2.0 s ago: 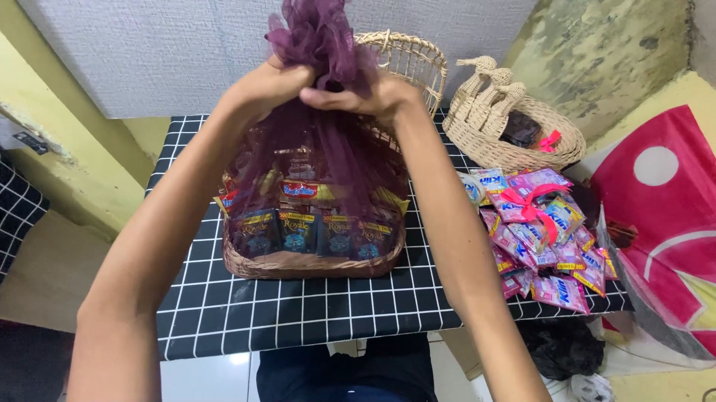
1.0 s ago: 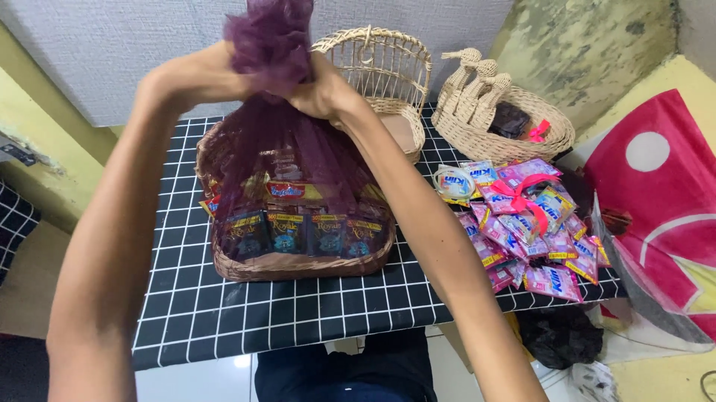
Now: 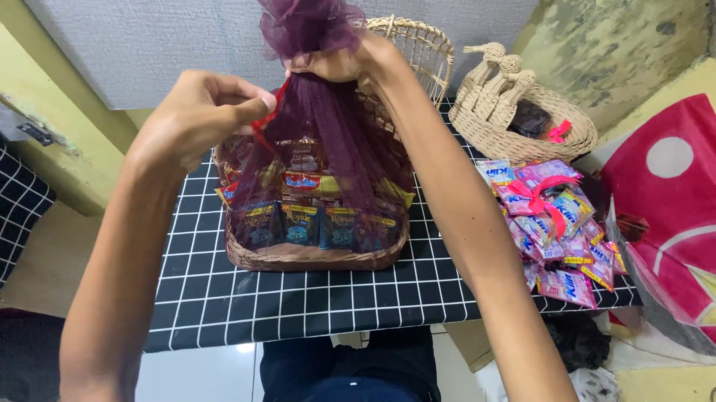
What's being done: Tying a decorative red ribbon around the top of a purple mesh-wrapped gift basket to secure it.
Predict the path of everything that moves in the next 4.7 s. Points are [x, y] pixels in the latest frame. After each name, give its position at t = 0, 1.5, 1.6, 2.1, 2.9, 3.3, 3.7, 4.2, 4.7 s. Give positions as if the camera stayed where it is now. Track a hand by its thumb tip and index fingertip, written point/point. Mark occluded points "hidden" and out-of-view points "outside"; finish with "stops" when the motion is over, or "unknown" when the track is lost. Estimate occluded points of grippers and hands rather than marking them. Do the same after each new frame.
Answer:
red satin ribbon: [270, 109] [268, 110] [281, 107] [334, 100] [344, 102] [343, 97] [339, 99] [341, 112] [330, 125]
left hand: [273, 97]/[273, 111] [282, 81]/[272, 83] [293, 74]/[279, 81] [320, 88]/[322, 75] [338, 87]/[337, 72] [334, 82]/[333, 72] [318, 64]/[316, 63] [312, 59]/[322, 58] [322, 82]/[334, 81]
right hand: [290, 64]/[291, 71] [366, 97]/[367, 102] [369, 109]/[370, 113] [333, 71]/[333, 67] [326, 71]/[341, 69] [352, 51]/[348, 30] [347, 145]/[371, 128] [344, 157]/[341, 146] [349, 179]/[346, 165]

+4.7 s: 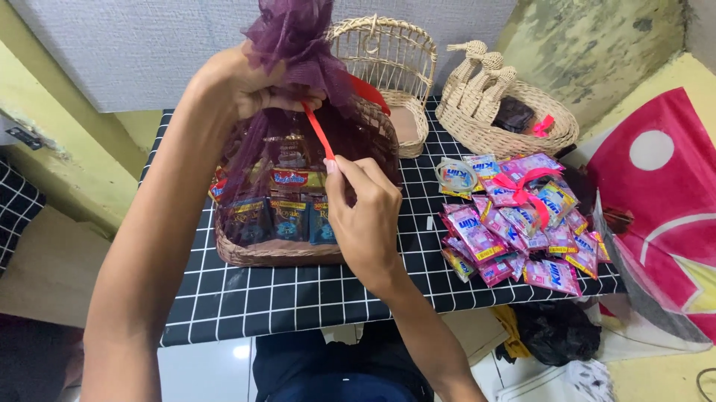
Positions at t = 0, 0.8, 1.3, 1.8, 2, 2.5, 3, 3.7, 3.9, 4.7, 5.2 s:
red satin ribbon: [312, 116] [306, 123] [307, 124] [323, 122] [336, 102] [338, 102] [309, 131] [299, 131] [294, 129] [310, 138] [308, 145]
left hand: [304, 76]/[316, 74] [286, 83]/[308, 81] [286, 81]/[306, 75] [276, 86]/[293, 70] [284, 82]/[294, 69] [279, 82]/[291, 66] [279, 72]/[288, 71] [270, 72]/[274, 78] [276, 74]/[278, 78] [276, 76]/[286, 70] [281, 75]/[288, 70]
right hand: [331, 167]/[328, 153] [337, 182]/[335, 169] [347, 190]/[345, 175] [376, 149]/[377, 147] [383, 107]/[383, 106] [385, 118]/[384, 118] [376, 131]/[385, 120] [315, 160]/[315, 160] [296, 161]/[299, 157] [281, 167]/[318, 128] [323, 159]/[302, 145]

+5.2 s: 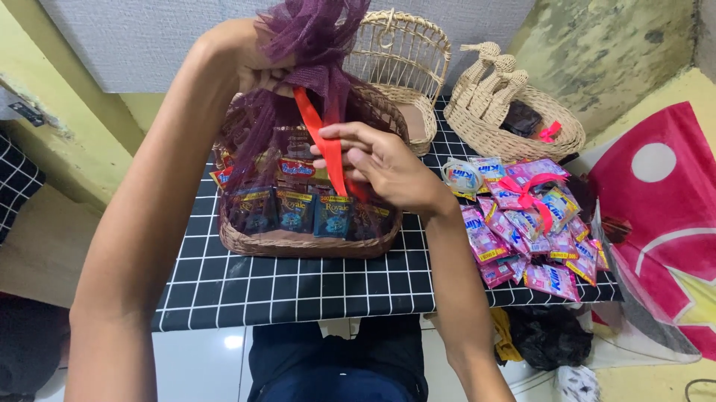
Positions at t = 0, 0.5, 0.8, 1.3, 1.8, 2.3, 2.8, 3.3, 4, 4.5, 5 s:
red satin ribbon: [323, 136] [322, 132] [317, 126] [309, 136] [331, 122] [321, 136] [294, 124] [289, 119] [312, 107] [310, 112] [299, 136]
left hand: [298, 64]/[306, 60] [296, 59]/[302, 65] [295, 61]/[301, 64] [283, 65]/[287, 68] [295, 64]/[309, 68] [293, 66]/[298, 67] [317, 55]/[322, 70] [320, 50]/[306, 77] [318, 52]/[324, 57] [308, 53]/[322, 58] [315, 54]/[325, 67]
right hand: [342, 151]/[320, 136] [317, 167]/[319, 145] [355, 161]/[312, 135] [324, 150]/[307, 141] [341, 129]/[327, 115] [330, 181]/[312, 144] [332, 117]/[375, 82] outside/[369, 32] [343, 129]/[351, 120] [326, 135]/[332, 135] [304, 141]/[297, 143]

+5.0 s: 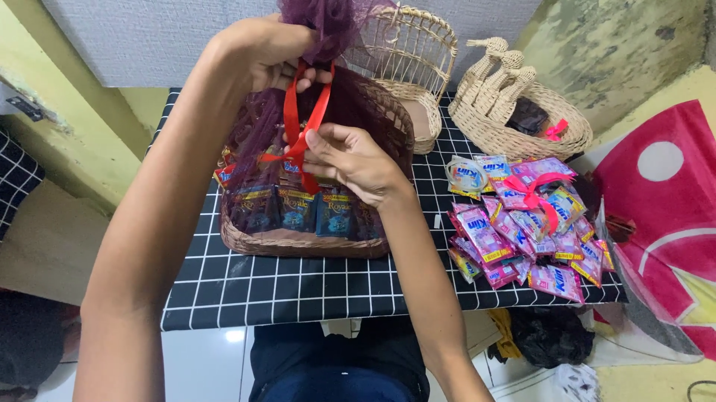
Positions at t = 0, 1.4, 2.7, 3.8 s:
red satin ribbon: [302, 134] [321, 122] [314, 104] [316, 115]
right hand: [308, 139]/[300, 141] [328, 128]/[312, 133] [316, 114]/[322, 104] [325, 114]/[312, 110]

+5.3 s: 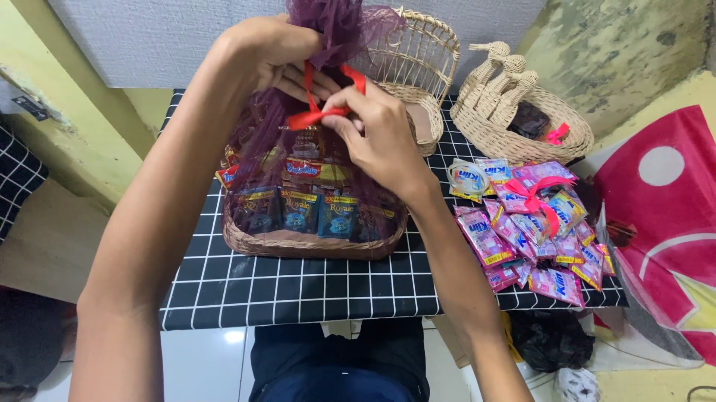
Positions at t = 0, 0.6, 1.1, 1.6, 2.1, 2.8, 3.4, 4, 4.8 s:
red satin ribbon: [318, 107] [339, 78] [350, 80] [361, 86] [353, 77] [334, 67] [341, 53] [318, 76] [305, 81]
left hand: [309, 55]/[328, 68] [309, 54]/[312, 69] [311, 65]/[326, 84] [328, 81]/[329, 80] [315, 68]/[322, 76] [324, 61]/[309, 73] [303, 73]/[299, 66] [324, 62]/[318, 75] [279, 97]/[270, 119]
right hand: [323, 117]/[326, 114] [318, 84]/[333, 79] [355, 88]/[368, 65] [401, 104]/[397, 108] [339, 82]/[359, 85] [325, 33]/[335, 51] [297, 75]/[331, 64] [314, 30]/[325, 58] [311, 21]/[330, 61]

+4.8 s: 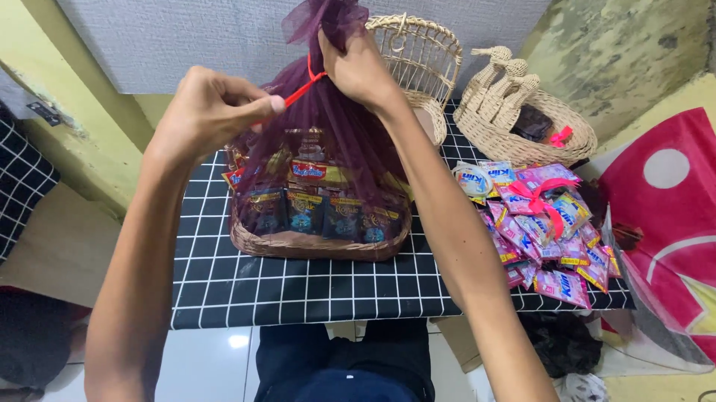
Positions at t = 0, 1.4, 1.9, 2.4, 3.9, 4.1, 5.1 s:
red satin ribbon: [309, 84] [304, 35] [324, 50] [357, 63] [319, 72] [318, 74] [334, 74]
left hand: [283, 99]/[274, 120] [354, 72]/[331, 57] [333, 34]/[330, 38] [339, 27]/[311, 41] [280, 74]/[259, 105] [262, 83]/[240, 113] [347, 64]/[315, 11]
right hand: [315, 26]/[333, 65] [311, 28]/[322, 32] [327, 39]/[350, 13] [399, 58]/[400, 65] [340, 35]/[338, 51] [357, 43]/[353, 64] [313, 43]/[336, 40]

